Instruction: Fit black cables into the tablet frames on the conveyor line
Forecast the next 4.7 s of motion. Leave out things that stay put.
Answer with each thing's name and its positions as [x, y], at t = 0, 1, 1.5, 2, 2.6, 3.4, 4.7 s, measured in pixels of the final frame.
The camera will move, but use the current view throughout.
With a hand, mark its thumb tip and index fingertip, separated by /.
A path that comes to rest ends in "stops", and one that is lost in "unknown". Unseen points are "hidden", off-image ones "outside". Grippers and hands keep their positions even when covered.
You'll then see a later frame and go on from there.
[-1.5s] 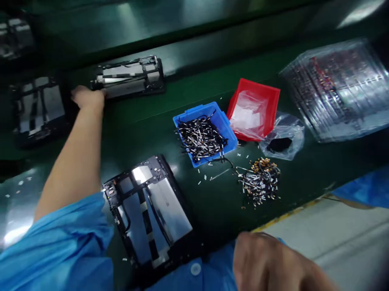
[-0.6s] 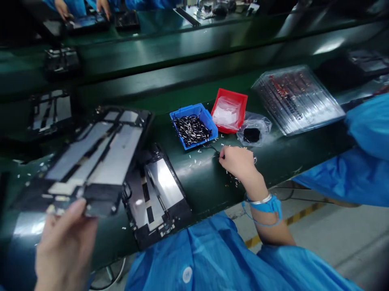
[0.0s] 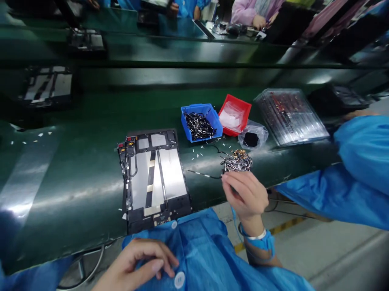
thin black cable: [208, 175] [191, 157] [194, 151] [194, 151] [190, 158] [182, 162] [174, 165]
left hand: [167, 260]/[174, 277] [185, 175]/[188, 177] [167, 166]/[169, 169] [164, 168]/[167, 170] [187, 167]/[183, 164] [182, 166]/[179, 168] [177, 167]/[177, 155]
right hand: [223, 177]/[220, 180] [195, 163]/[187, 165] [193, 165]/[193, 164] [198, 166]/[199, 165] [192, 172]/[192, 176] [185, 156]/[185, 158] [179, 167]/[174, 169]

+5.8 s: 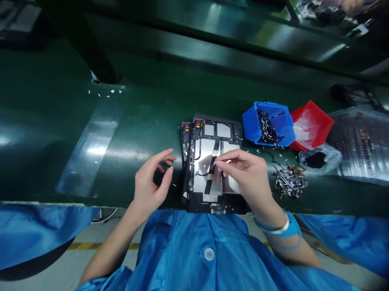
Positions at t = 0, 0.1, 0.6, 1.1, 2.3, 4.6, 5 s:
thin black cable: [208, 170] [204, 166] [199, 154] [201, 153] [201, 149] hidden hidden
thin black cable: hidden hidden hidden hidden hidden [272, 154] [280, 160]
left hand: [171, 168]/[174, 152] [174, 172]/[178, 159] [186, 180]/[191, 165] [193, 177]/[193, 164] [197, 184]/[197, 164] [193, 66]/[188, 52] [275, 165]/[271, 162]
right hand: [216, 162]/[217, 161] [207, 159]/[208, 157] [199, 150]/[199, 146] [201, 144]/[203, 146] [213, 145]/[206, 139] [274, 159]/[271, 163] [285, 160]/[279, 165]

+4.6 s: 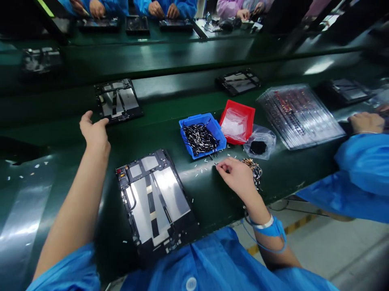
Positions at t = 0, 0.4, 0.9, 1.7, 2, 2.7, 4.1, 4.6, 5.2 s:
thin black cable: [215, 162] [200, 178] [189, 176] [193, 181] [195, 184] [162, 220] [135, 200] [133, 202] [133, 196]
left hand: [112, 115]/[101, 106] [194, 187]/[197, 181] [191, 187]/[192, 181] [188, 190]/[198, 180] [189, 192]/[199, 183] [150, 226]/[171, 195] [121, 237]/[130, 217] [137, 235]/[136, 210] [137, 235]/[136, 210]
right hand: [218, 166]/[216, 170] [201, 178]/[204, 181] [194, 183]/[191, 178] [199, 182]/[192, 182] [199, 183]/[194, 185] [160, 222]/[164, 223] [136, 189]/[140, 190] [138, 207]/[136, 199] [135, 183]/[132, 181]

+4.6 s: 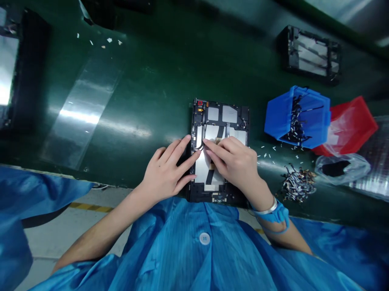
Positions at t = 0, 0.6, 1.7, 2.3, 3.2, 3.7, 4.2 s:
black tablet frame with silver panels: [219, 154] [219, 154] [219, 154] [219, 154] [218, 158] [195, 2] outside
thin black cable: [202, 142] [204, 137] [204, 137] [203, 137] [198, 133] hidden hidden
left hand: [196, 174]/[199, 152] [197, 174]/[199, 152] [196, 175]/[199, 153] [196, 174]/[199, 152] [195, 185]/[189, 160] [161, 17]/outside outside
right hand: [209, 151]/[204, 142] [214, 125]/[207, 122] [204, 123]/[207, 126] [207, 124]/[206, 119] [237, 159]/[237, 147] [236, 155]/[228, 149] [237, 160]/[229, 156]

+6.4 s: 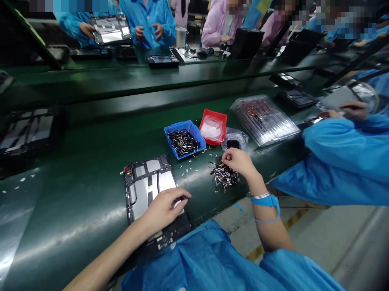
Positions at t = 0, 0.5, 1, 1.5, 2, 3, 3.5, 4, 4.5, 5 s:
thin black cable: [222, 160] [239, 158] [183, 180] stops
clump of small black pads: hidden hidden hidden hidden [229, 145] [198, 166] stops
left hand: [186, 199]/[192, 199] [187, 202]/[191, 205] [195, 205]/[199, 197] [199, 201]/[201, 184] [200, 205]/[202, 189] [197, 206]/[202, 192] [197, 204]/[201, 191] stops
right hand: [224, 160]/[224, 161] [239, 155]/[242, 155] [221, 159]/[220, 162] [236, 167]/[236, 166] [229, 147]/[229, 146] [203, 166]/[199, 165] [205, 169]/[203, 171] [207, 171]/[204, 173] [204, 173]/[203, 173] [199, 176]/[198, 177]

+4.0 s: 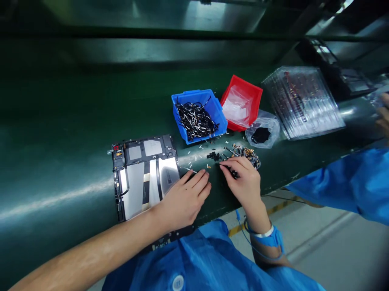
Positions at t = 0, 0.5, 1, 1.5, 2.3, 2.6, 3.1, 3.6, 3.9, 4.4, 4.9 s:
thin black cable: [188, 169] [188, 169] [188, 169] [188, 169] [188, 169] [211, 181] [195, 174] [191, 138] [195, 149] [181, 156] [178, 160]
left hand: [204, 201]/[210, 184] [203, 201]/[211, 184] [203, 202]/[211, 182] [202, 201]/[211, 182] [191, 180]/[199, 171] [195, 186]/[200, 185] [193, 179]/[201, 180] [183, 162]/[186, 166] [186, 167]/[188, 169] [182, 162]/[186, 169] [174, 165]/[185, 169]
right hand: [222, 164]/[217, 165] [217, 165]/[216, 164] [211, 167]/[209, 169] [211, 172]/[205, 168] [215, 165]/[214, 169] [221, 172]/[217, 174] [199, 178]/[193, 180] [219, 127]/[212, 126] [181, 154]/[180, 160] [182, 153]/[182, 161] [182, 156]/[176, 159]

